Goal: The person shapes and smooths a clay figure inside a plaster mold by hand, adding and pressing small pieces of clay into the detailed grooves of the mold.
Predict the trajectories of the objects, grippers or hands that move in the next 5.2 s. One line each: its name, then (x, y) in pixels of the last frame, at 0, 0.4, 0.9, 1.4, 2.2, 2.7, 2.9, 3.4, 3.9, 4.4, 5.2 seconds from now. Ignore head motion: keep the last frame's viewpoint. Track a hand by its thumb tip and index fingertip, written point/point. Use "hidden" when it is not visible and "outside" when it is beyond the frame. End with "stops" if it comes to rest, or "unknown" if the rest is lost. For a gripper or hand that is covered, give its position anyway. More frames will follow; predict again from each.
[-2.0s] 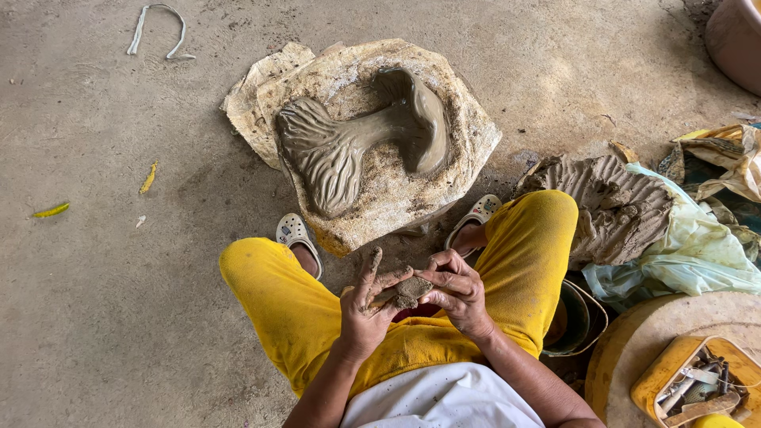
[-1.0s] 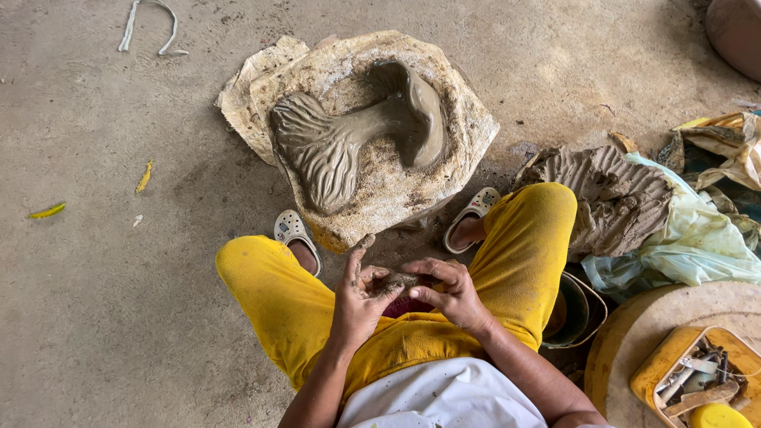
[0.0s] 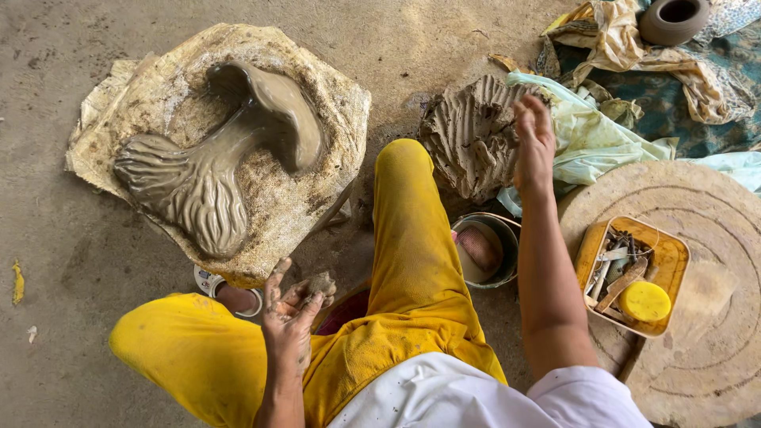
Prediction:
small leaf-shaped clay piece: (319, 287) (322, 291) (326, 298) (332, 300) (339, 303) (345, 306) (337, 304) (339, 300) (339, 301) (336, 304) (347, 286)
left hand: (319, 295)/(288, 262) (341, 285)/(306, 250) (344, 293)/(308, 256) (346, 305)/(301, 255) (348, 312)/(290, 272) (347, 311)/(290, 267) (337, 315)/(279, 268) (343, 300)/(292, 263) (353, 310)/(298, 264) (345, 306)/(290, 267) (348, 312)/(284, 275)
right hand: (516, 119)/(524, 104) (366, 302)/(347, 267) (349, 312)/(332, 285) (349, 313)/(333, 287) (358, 313)/(345, 284) (365, 319)/(349, 292) (357, 316)/(344, 286) (351, 319)/(337, 287) (355, 312)/(337, 287) (353, 316)/(336, 289) (357, 302)/(351, 271)

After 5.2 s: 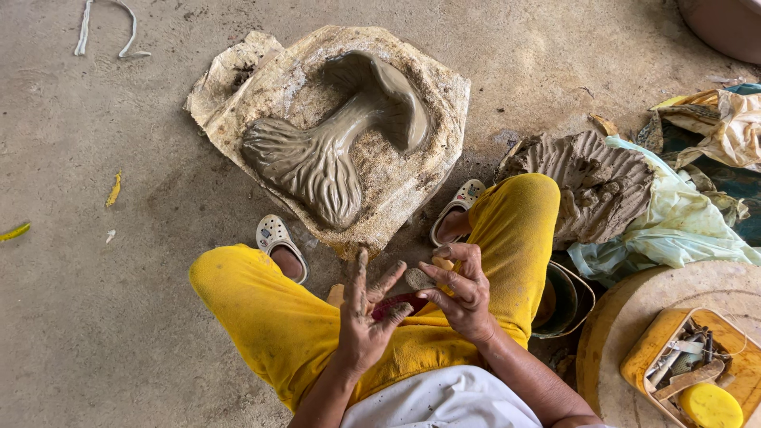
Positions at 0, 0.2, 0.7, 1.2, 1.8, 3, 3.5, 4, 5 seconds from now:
small leaf-shaped clay piece: (417, 279) (418, 283) (410, 278) (399, 206) (401, 197) stops
small leaf-shaped clay piece: hidden hidden hidden hidden hidden hidden hidden (416, 271) (397, 281)
left hand: (407, 304)/(360, 249) (410, 308)/(362, 253) (401, 297)/(354, 245) (343, 271)/(320, 250) (374, 275)/(357, 250) (387, 282)/(375, 256) (392, 279)/(379, 253) (408, 286)/(400, 255) (404, 288)/(398, 263)
right hand: (416, 298)/(421, 267) (418, 300)/(422, 270) (413, 292)/(414, 266) (396, 213)/(398, 198) (410, 211)/(413, 181) (550, 199)/(552, 186) (573, 223)/(580, 223) (440, 273)/(442, 265) (424, 276)/(420, 268)

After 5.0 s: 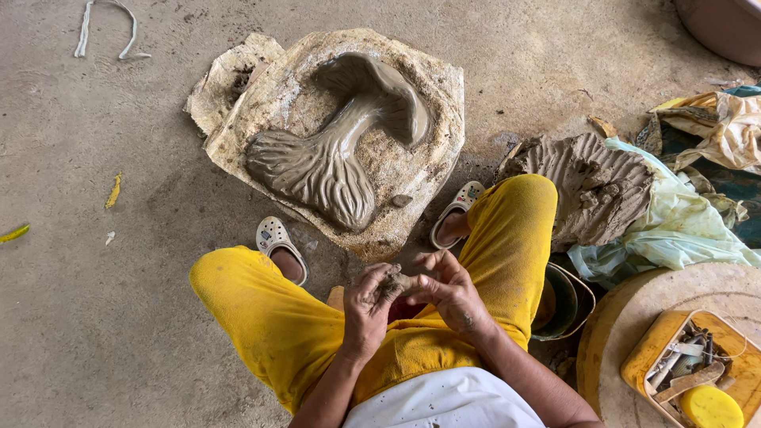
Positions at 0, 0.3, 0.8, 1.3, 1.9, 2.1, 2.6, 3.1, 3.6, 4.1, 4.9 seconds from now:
small leaf-shaped clay piece: (396, 283) (397, 281) (398, 286) (393, 286) (402, 279) (402, 290) (401, 281) (418, 300) (430, 285) (389, 275) (395, 282)
left hand: (403, 289)/(397, 265) (402, 291)/(401, 271) (404, 292)/(393, 266) (406, 293)/(397, 272) (395, 293)/(391, 267) (393, 294)/(396, 278) (399, 289)/(396, 273) (399, 302)/(400, 286) (423, 290)/(424, 275) (383, 277)/(386, 259) (405, 284)/(392, 262)
right hand: (422, 277)/(419, 269) (410, 292)/(410, 279) (419, 284)/(416, 279) (409, 294)/(411, 287) (411, 293)/(408, 271) (418, 294)/(409, 277) (408, 299)/(406, 271) (426, 311)/(425, 292) (439, 306)/(442, 286) (576, 196)/(576, 189) (412, 304)/(413, 268)

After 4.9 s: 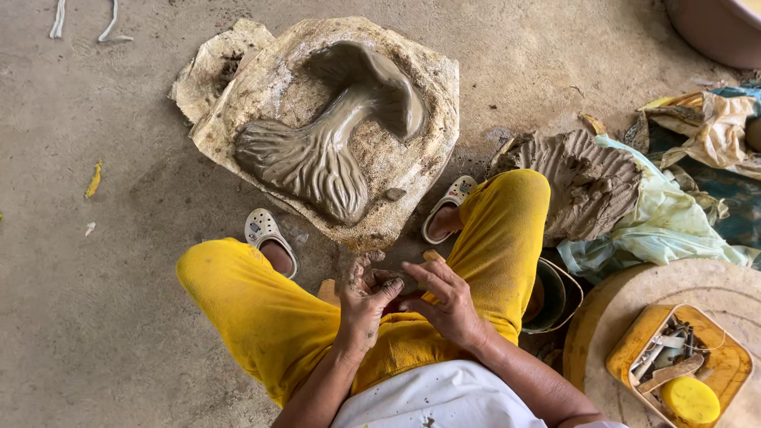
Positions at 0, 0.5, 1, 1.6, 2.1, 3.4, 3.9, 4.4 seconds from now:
small leaf-shaped clay piece: (388, 281) (394, 290) (398, 293) (408, 296) (405, 301) (386, 291) (381, 287) (399, 283)
left hand: (397, 283)/(385, 260) (407, 293)/(385, 254) (405, 297)/(383, 250) (402, 306)/(374, 262) (392, 312)/(360, 250) (390, 293)/(362, 250) (383, 287)/(361, 248) (402, 285)/(375, 251)
right hand: (404, 304)/(406, 267) (406, 305)/(402, 278) (406, 308)/(406, 279) (415, 313)/(412, 283) (411, 320)/(410, 288) (410, 308)/(419, 286) (608, 181)/(616, 170) (439, 296)/(442, 249)

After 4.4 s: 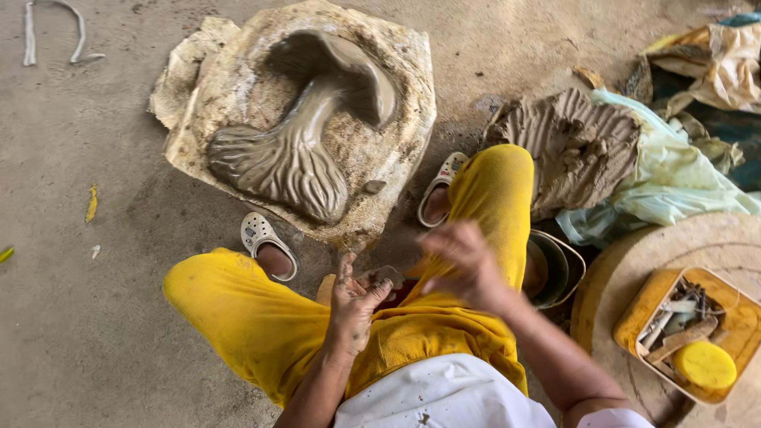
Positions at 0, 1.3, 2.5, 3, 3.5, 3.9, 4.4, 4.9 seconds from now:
small leaf-shaped clay piece: (383, 279) (379, 297) (380, 296) (381, 296) (393, 300) (392, 293) (389, 295) (391, 212)
left hand: (384, 281)/(356, 249) (383, 297)/(344, 250) (393, 303)/(358, 249) (383, 297)/(349, 246) (387, 311)/(354, 263) (394, 316)/(331, 256) (384, 298)/(348, 255) (356, 277)/(315, 240)
right hand: (423, 290)/(421, 243) (389, 316)/(383, 284) (389, 311)/(383, 285) (393, 311)/(388, 282) (401, 316)/(392, 286) (399, 307)/(396, 279) (390, 316)/(385, 277) (403, 207)/(402, 201)

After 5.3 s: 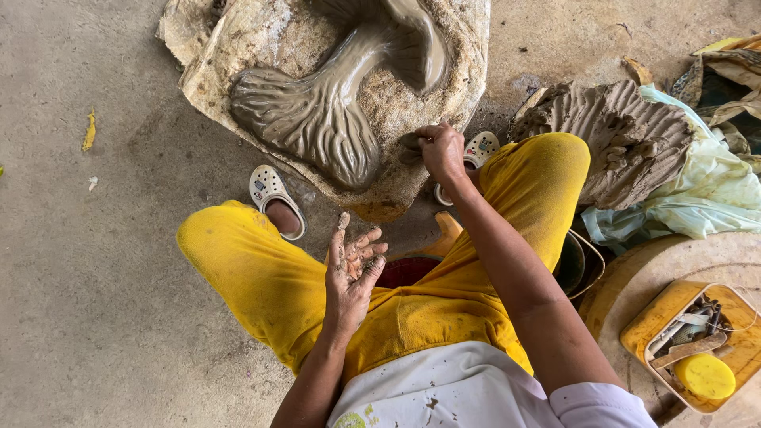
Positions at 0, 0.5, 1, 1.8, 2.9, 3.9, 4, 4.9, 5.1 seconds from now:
small rough clay lump: hidden hidden hidden (644, 171) (415, 273) (400, 277) (400, 277) (417, 273) (417, 275)
left hand: (380, 259)/(346, 216) (382, 265)/(364, 226) (387, 260)/(376, 227) (397, 261)/(387, 229) (413, 288)/(407, 255) (414, 284)/(383, 230) (414, 280)/(382, 229) (410, 286)/(406, 258) (407, 283)/(407, 269)
right hand: (422, 142)/(417, 132) (499, 146)/(501, 123) (620, 163)/(647, 135) (644, 172)/(658, 157) (431, 275)/(427, 261) (414, 293)/(412, 270) (414, 298)/(411, 271) (425, 293)/(423, 258) (425, 296)/(422, 261)

